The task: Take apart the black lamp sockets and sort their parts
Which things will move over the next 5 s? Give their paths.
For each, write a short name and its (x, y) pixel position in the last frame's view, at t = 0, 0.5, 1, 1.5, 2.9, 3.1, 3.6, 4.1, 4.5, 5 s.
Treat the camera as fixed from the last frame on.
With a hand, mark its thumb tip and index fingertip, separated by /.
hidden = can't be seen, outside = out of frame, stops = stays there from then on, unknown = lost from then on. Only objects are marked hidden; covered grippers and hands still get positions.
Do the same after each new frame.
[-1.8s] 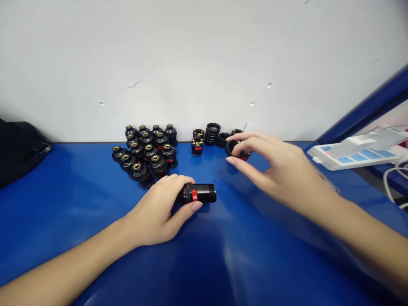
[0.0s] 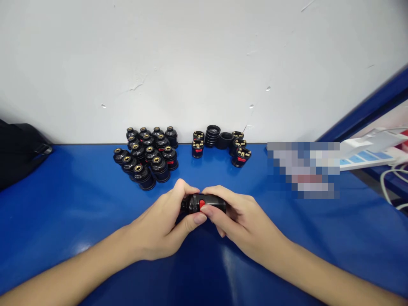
black socket body with red switch: (211, 204) (213, 207) (214, 210) (204, 215) (205, 221) (205, 223) (202, 208) (200, 203) (205, 207) (208, 200)
black domed socket cap: (189, 204) (191, 207) (192, 206) hidden hidden hidden hidden hidden hidden (181, 199)
left hand: (203, 214)/(200, 201) (206, 216)/(201, 207) (205, 218)/(200, 199) (188, 191)/(184, 218) (186, 197)/(180, 226) (185, 196)/(179, 227) (188, 185)/(180, 215) (185, 183)/(174, 216) (187, 189)/(182, 214) (179, 176)/(171, 210)
right hand: (200, 203)/(198, 209) (203, 207)/(202, 214) (207, 206)/(199, 208) (195, 222)/(195, 220) (199, 234)/(198, 231) (202, 235)/(193, 220) (199, 220)/(194, 198) (215, 210)/(202, 229) (201, 210)/(200, 194) (212, 212)/(206, 201)

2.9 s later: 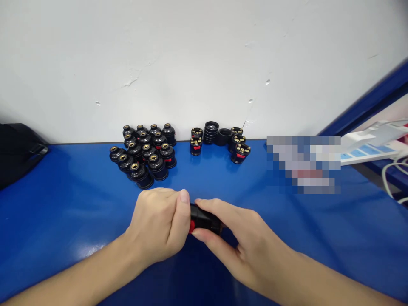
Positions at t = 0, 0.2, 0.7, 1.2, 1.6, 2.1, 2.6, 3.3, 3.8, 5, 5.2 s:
black socket body with red switch: (204, 218) (204, 221) (201, 206) (199, 201) (204, 204) (206, 198) (221, 176) (215, 182) (200, 161) (195, 156) (195, 156)
black domed socket cap: hidden hidden hidden hidden hidden (179, 197) (178, 174) (178, 174) (180, 173) (210, 122) (210, 123)
left hand: (184, 194)/(179, 224) (183, 194)/(177, 225) (186, 183)/(179, 214) (184, 181)/(173, 215) (185, 187)/(181, 212) (177, 174)/(169, 208) (173, 164)/(182, 172) (172, 165)/(182, 166) (183, 171)/(180, 167) (164, 169)/(176, 155) (158, 169)/(175, 154)
right hand: (198, 232)/(196, 229) (200, 233)/(191, 218) (198, 218)/(192, 196) (214, 207)/(201, 227) (199, 208)/(198, 191) (211, 209)/(204, 198) (214, 187)/(215, 163) (220, 196)/(208, 185) (220, 184)/(197, 160) (219, 125)/(215, 131) (219, 126)/(215, 130)

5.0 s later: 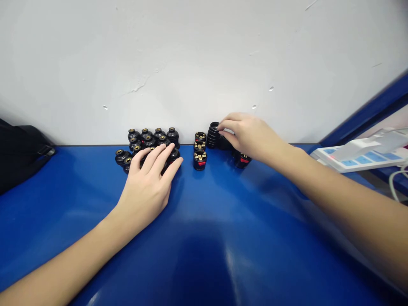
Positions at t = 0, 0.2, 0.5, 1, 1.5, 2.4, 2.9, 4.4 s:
black socket retaining ring: hidden hidden hidden hidden (216, 195) (218, 204) stops
black socket body with red switch: (173, 162) (174, 162) (173, 164) (180, 196) (205, 196) (209, 204) (209, 203) (208, 201)
black domed socket cap: (173, 154) (174, 154) (173, 157) (181, 174) (191, 196) (194, 205) (194, 203) (192, 201)
left hand: (169, 173)/(181, 159) (163, 173)/(180, 157) (161, 174)/(182, 158) (188, 192)/(200, 182) (202, 211)/(209, 189) (203, 215)/(210, 203) (203, 215)/(215, 198) (202, 212)/(204, 194)
right hand: (223, 130)/(219, 135) (223, 131)/(219, 135) (224, 131)/(220, 135) (217, 205)/(211, 192) (210, 199)/(209, 193) (215, 217)/(213, 203) (213, 202)/(212, 200) (216, 213)/(211, 184)

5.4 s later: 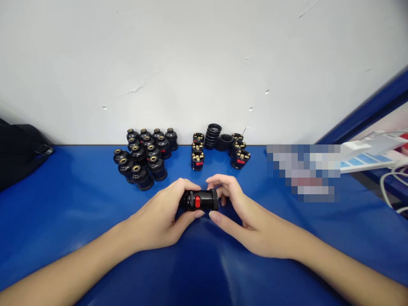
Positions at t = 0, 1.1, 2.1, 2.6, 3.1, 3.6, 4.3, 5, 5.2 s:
right hand: (212, 209)/(206, 184) (214, 201)/(207, 184) (211, 212)/(205, 184) (213, 201)/(204, 194) (209, 214)/(202, 183) (213, 194)/(210, 188) (208, 201)/(207, 189) (212, 207)/(208, 194) (208, 207)/(207, 182)

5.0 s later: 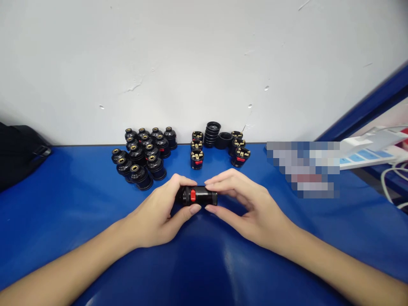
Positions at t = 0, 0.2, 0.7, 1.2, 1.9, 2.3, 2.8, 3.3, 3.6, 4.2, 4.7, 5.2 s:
black socket retaining ring: (214, 197) (213, 195) (213, 194) (220, 181) (228, 134) (225, 135) stops
black socket body with red switch: (201, 196) (201, 196) (201, 195) (198, 190) (200, 192) (200, 193) (200, 192) (205, 199) (206, 199) (205, 204) (208, 192) (208, 196)
left hand: (196, 206)/(198, 190) (195, 206)/(197, 189) (195, 206)/(197, 189) (193, 198)/(193, 186) (194, 201)/(194, 187) (194, 203)/(194, 188) (194, 201)/(195, 186) (200, 209)/(195, 190) (194, 204)/(194, 190) (188, 191)/(194, 198) (200, 203)/(196, 189) (196, 198)/(195, 192)
right hand: (211, 206)/(207, 193) (208, 206)/(206, 181) (209, 206)/(207, 181) (218, 191)/(209, 172) (228, 137)/(229, 140) (224, 138)/(222, 139) (222, 137)/(225, 142) (201, 195)/(202, 207) (203, 200)/(198, 203) (204, 215)/(199, 198) (207, 196)/(207, 193) (210, 205)/(203, 192)

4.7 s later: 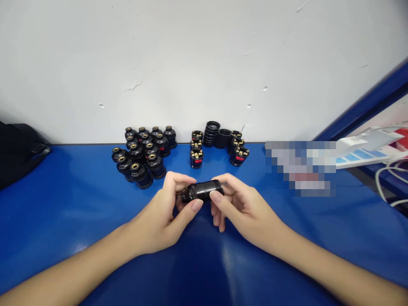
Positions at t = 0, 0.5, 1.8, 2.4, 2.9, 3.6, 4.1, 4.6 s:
black socket body with red switch: (208, 190) (208, 193) (210, 188) (210, 189) (214, 181) (212, 154) (208, 145) (208, 145)
black domed socket cap: (189, 194) (187, 194) (184, 177) (182, 174) (183, 175) (186, 177) (189, 179) (199, 164)
left hand: (200, 201)/(196, 187) (196, 195)/(195, 190) (189, 185)/(177, 173) (187, 181)/(177, 165) (189, 184)/(187, 164) (193, 186)/(190, 167) (195, 192)/(190, 164) (185, 184)/(186, 159)
right hand: (207, 194)/(207, 191) (210, 202)/(203, 190) (215, 197)/(215, 179) (215, 200)/(200, 187) (230, 189)/(214, 180) (221, 171)/(211, 151) (206, 175)/(191, 171) (209, 168)/(202, 170)

